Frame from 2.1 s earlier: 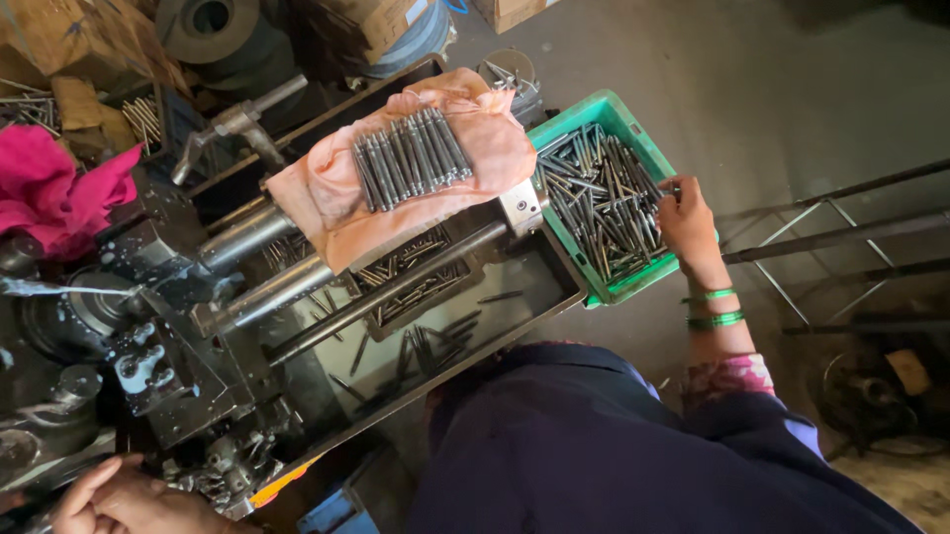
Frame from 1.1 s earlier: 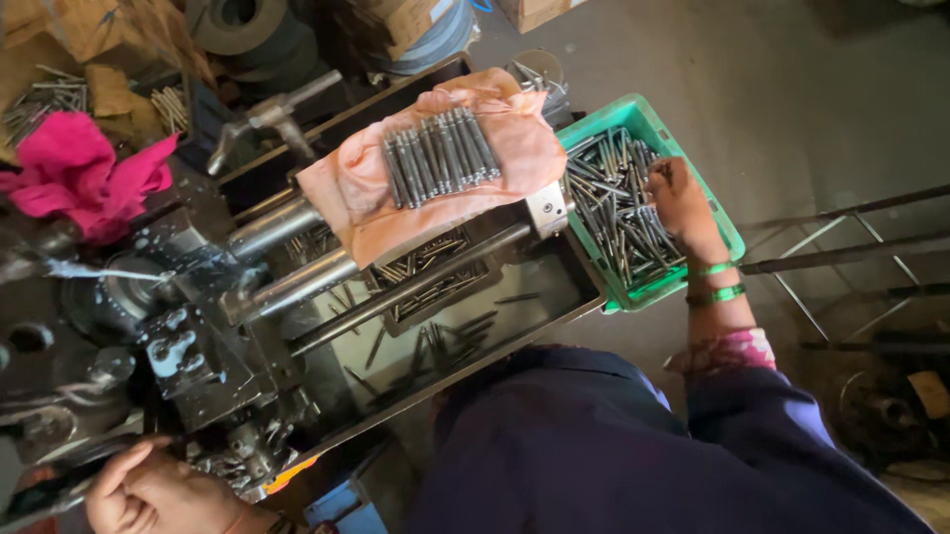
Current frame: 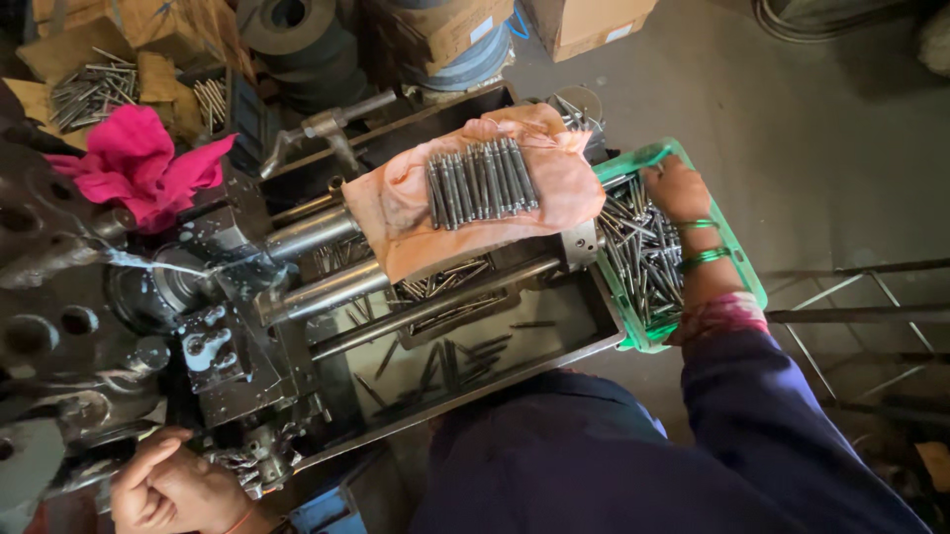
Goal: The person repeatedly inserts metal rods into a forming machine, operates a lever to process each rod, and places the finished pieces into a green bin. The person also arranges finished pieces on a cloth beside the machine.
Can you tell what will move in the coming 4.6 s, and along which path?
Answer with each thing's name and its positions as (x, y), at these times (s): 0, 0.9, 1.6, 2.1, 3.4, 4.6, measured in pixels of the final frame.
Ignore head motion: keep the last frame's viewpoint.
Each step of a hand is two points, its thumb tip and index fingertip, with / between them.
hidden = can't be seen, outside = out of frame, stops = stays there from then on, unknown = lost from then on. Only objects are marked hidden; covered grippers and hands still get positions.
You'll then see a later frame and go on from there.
bunch of metal rods: (653, 168) (711, 170) hidden hidden (680, 268) hidden
left hand: (142, 436)/(163, 430) (133, 443)/(160, 436) (167, 429)/(174, 423) (137, 446)/(154, 439) (137, 439)/(148, 432) (169, 440)/(175, 435)
right hand: (642, 156)/(659, 157) (716, 131)/(705, 141) (643, 152)/(650, 165) (603, 196)/(613, 193) (684, 241)/(671, 239) (585, 141)/(578, 127)

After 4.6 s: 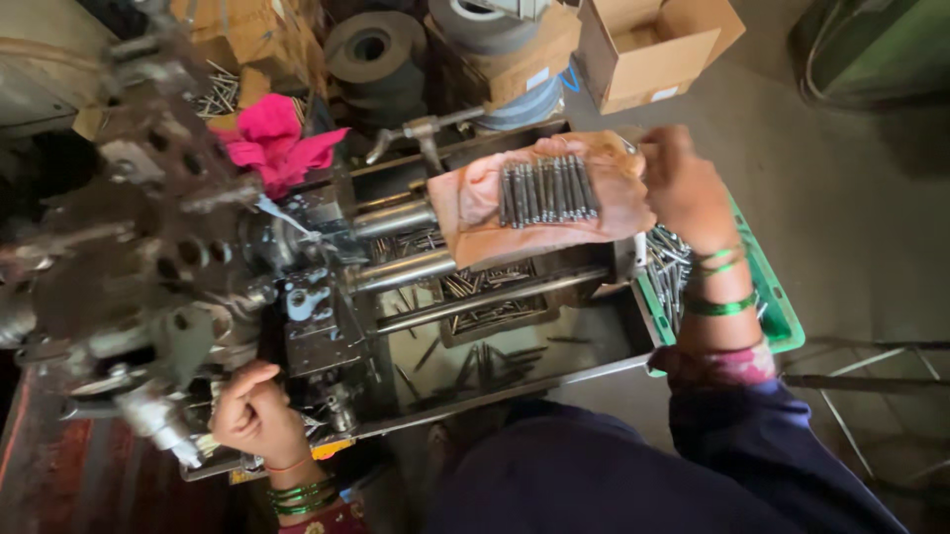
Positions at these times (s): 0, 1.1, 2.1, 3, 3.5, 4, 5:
single metal rod: hidden hidden (315, 227) (376, 201) (314, 230) hidden hidden
left hand: (257, 374)/(265, 368) (259, 388)/(263, 387) (265, 376)/(262, 383) (268, 373)/(266, 383) (268, 379)/(268, 384) (266, 373)/(270, 374) (275, 381)/(285, 376)
right hand: (648, 158)/(643, 147) (510, 167)/(518, 159) (313, 229)/(329, 226) (373, 189)/(366, 188) (336, 220)/(327, 217) (260, 144)/(235, 110) (433, 331)/(421, 316)

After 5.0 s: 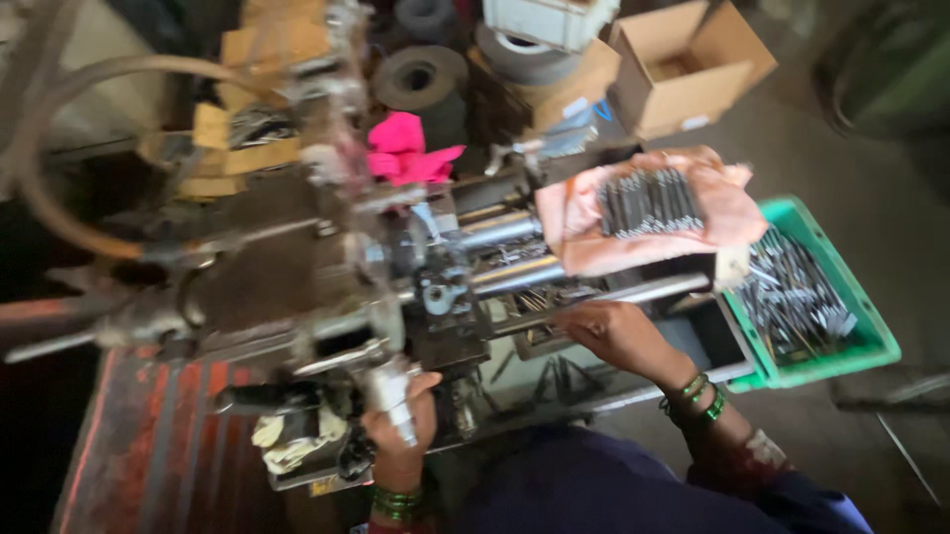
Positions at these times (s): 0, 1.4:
left hand: (416, 377)/(429, 372) (386, 380)/(402, 379)
right hand: (565, 330)/(552, 316) (671, 343)/(663, 329)

